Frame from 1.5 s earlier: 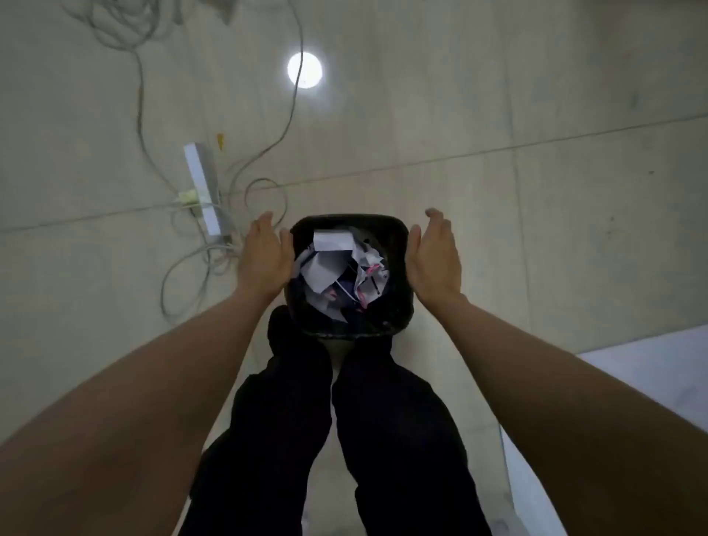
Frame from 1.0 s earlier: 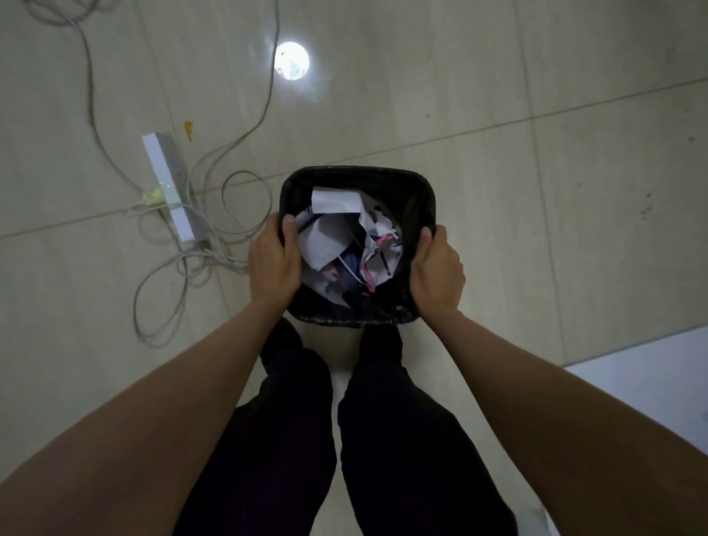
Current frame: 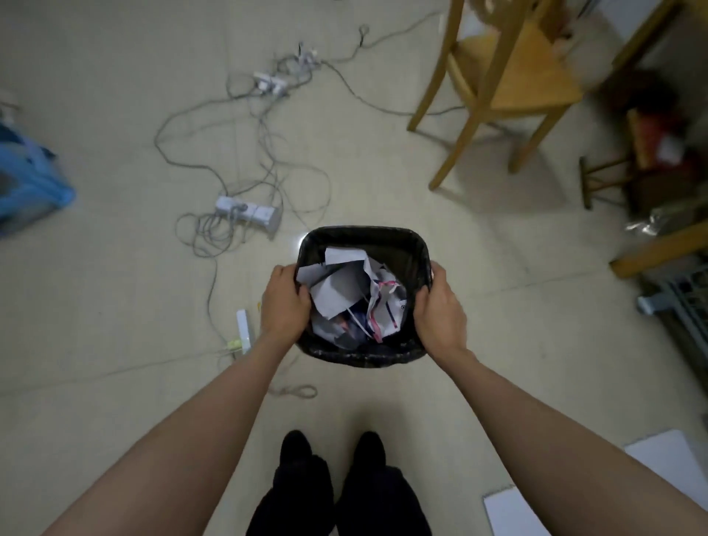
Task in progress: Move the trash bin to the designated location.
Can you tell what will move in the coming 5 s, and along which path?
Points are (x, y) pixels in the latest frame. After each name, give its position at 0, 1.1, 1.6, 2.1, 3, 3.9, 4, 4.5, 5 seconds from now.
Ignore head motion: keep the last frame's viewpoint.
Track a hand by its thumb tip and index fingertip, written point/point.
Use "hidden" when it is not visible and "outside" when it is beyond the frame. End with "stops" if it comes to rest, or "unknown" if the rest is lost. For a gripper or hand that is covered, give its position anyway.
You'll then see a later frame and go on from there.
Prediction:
black square trash bin: (362, 296) hidden outside outside outside outside outside outside outside
black garbage bag with blue drawstrings: (362, 295) hidden outside outside outside outside outside outside outside

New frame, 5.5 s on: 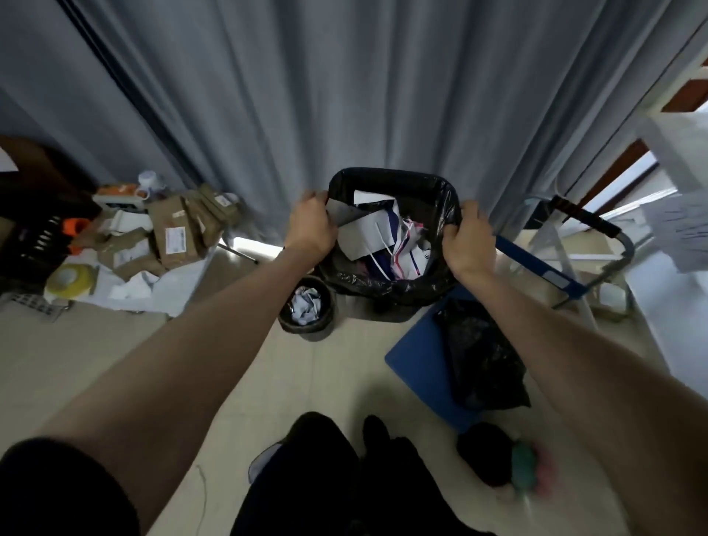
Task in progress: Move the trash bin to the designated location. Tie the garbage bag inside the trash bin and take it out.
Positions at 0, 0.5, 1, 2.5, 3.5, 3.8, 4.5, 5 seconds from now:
black square trash bin: (389, 243) (382, 244) (379, 285) (369, 334) (365, 340) stops
black garbage bag with blue drawstrings: (389, 235) (377, 231) (371, 276) (365, 333) (360, 338) stops
left hand: (322, 220)/(326, 208) (333, 212)/(338, 199) (344, 251)/(354, 235) (351, 318)/(355, 302) (342, 334)/(343, 334) (346, 346)/(345, 336) (348, 338)/(349, 339) (352, 347)/(358, 346)
right hand: (453, 223)/(456, 210) (426, 233)/(434, 222) (404, 294)/(415, 284) (386, 342)/(393, 337) (380, 347)/(381, 349) (377, 352)/(379, 349) (376, 365)/(374, 363) (374, 364)/(371, 363)

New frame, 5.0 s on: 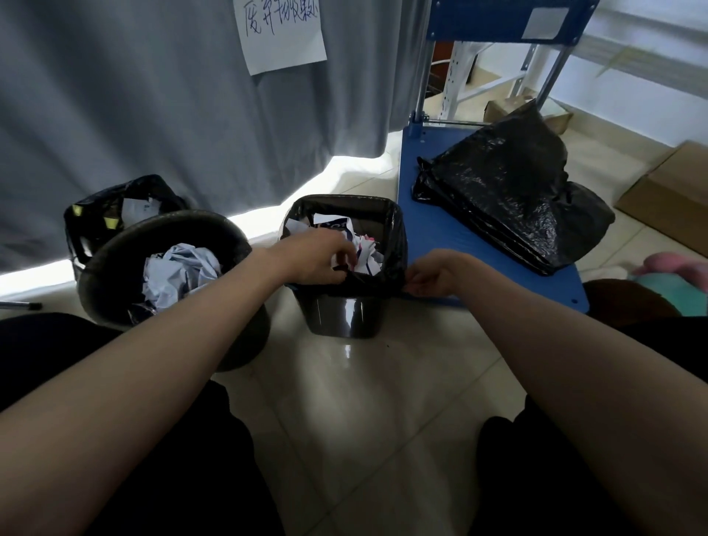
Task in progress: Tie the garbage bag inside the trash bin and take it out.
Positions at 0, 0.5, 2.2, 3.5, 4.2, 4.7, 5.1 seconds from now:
black garbage bag with blue drawstrings: (348, 243) (340, 241) (342, 257) (352, 257) (351, 253) (347, 244) (345, 238)
left hand: (344, 272)/(353, 265) (378, 279)/(369, 285) (287, 219)/(287, 218) (322, 205)/(324, 195) (286, 198)/(288, 188) (282, 199)/(285, 191) (295, 197)/(293, 180)
right hand: (407, 283)/(402, 280) (396, 255)/(403, 250) (401, 217)/(403, 215) (388, 217)/(385, 209) (414, 202)/(413, 198) (419, 198)/(421, 190) (401, 195)/(405, 176)

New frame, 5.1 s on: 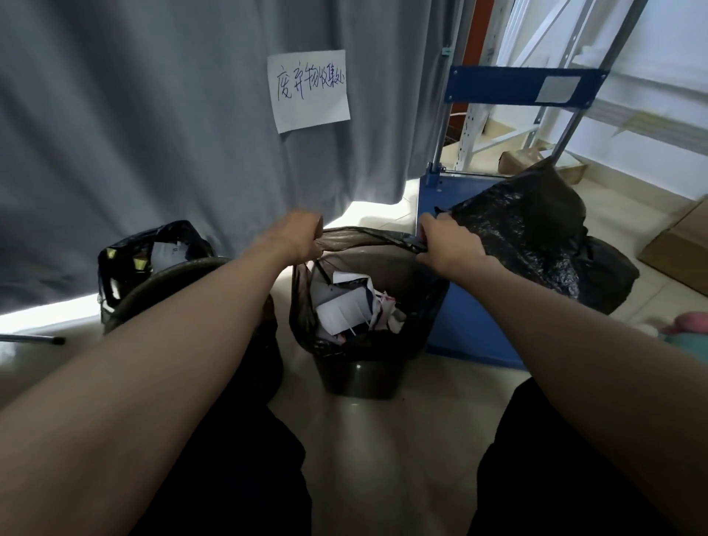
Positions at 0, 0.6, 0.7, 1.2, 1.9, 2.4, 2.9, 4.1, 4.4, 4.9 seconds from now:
black garbage bag with blue drawstrings: (365, 293) (361, 299) (361, 298) (363, 297) (371, 295) (374, 298) (380, 310) (378, 294) stops
left hand: (317, 251)/(317, 234) (298, 310)/(288, 309) (299, 314)/(292, 311) (304, 284)/(293, 281) (331, 298)/(337, 292) (317, 285)/(313, 285) (337, 251)/(334, 262) (373, 235)/(372, 233) (389, 241)/(382, 235) (418, 196)/(410, 197)
right hand: (422, 253)/(425, 235) (420, 355)/(418, 326) (430, 348)/(421, 325) (430, 273)/(429, 255) (447, 266)/(446, 250) (459, 270)/(456, 260) (458, 337)/(440, 339) (437, 203)/(431, 211) (434, 195)/(429, 202) (420, 208)/(428, 206)

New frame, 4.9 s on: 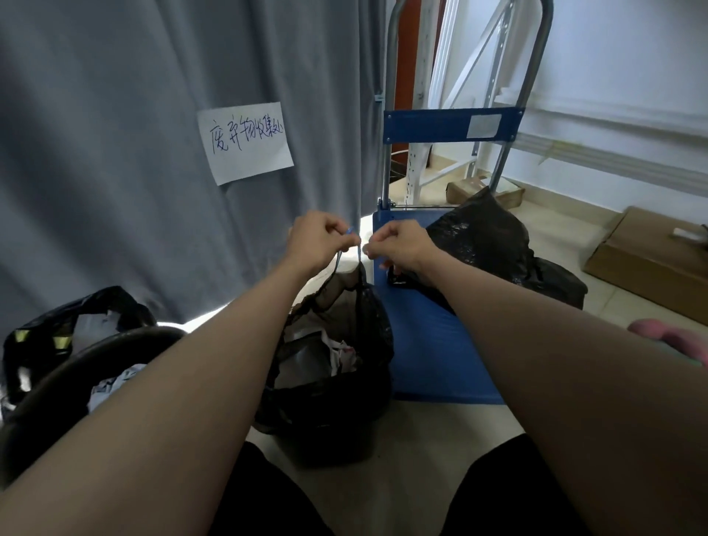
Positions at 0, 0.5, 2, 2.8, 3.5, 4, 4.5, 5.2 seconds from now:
black garbage bag with blue drawstrings: (330, 351) (320, 351) (332, 353) (321, 351) (314, 359) (308, 370) (308, 375) (309, 376)
left hand: (359, 240)/(351, 242) (325, 211)/(324, 219) (326, 305)/(320, 299) (337, 267)/(332, 261) (326, 290)/(313, 280) (238, 407)/(237, 384) (266, 332)/(269, 329) (295, 270)/(293, 267)
right hand: (364, 252)/(372, 249) (364, 304)/(370, 294) (348, 260)/(352, 261) (323, 248)/(347, 247) (333, 316)/(353, 309) (344, 312)/(349, 304) (286, 357)/(288, 351) (274, 307)/(278, 302)

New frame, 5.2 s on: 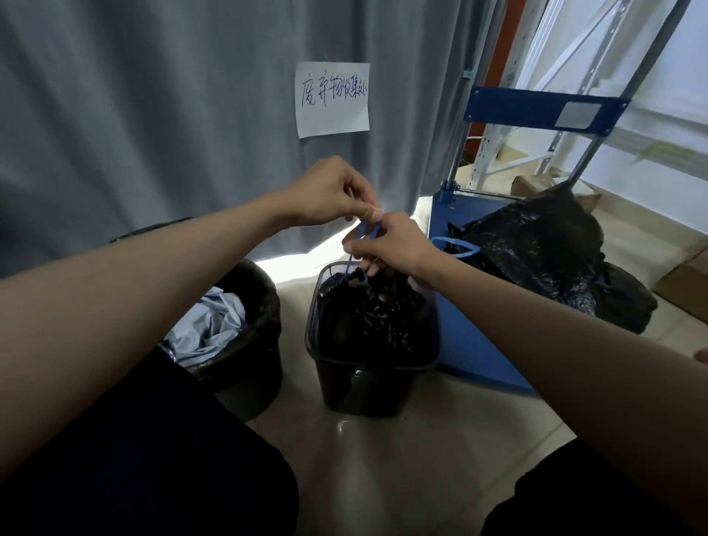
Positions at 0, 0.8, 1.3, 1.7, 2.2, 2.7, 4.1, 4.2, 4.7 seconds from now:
left hand: (379, 216)/(377, 214) (357, 295)/(357, 286) (393, 277)/(389, 265) (390, 248)/(380, 235) (382, 221)/(368, 216) (374, 226)/(366, 220) (409, 214)/(407, 211) (409, 211)/(404, 207) (382, 247)/(379, 242)
right hand: (352, 249)/(354, 247) (399, 242)/(399, 242) (402, 219)/(400, 215) (385, 266)/(390, 262) (374, 287)/(387, 283) (374, 231)/(381, 243) (386, 235)/(383, 239) (388, 233)/(383, 238) (408, 227)/(401, 232)

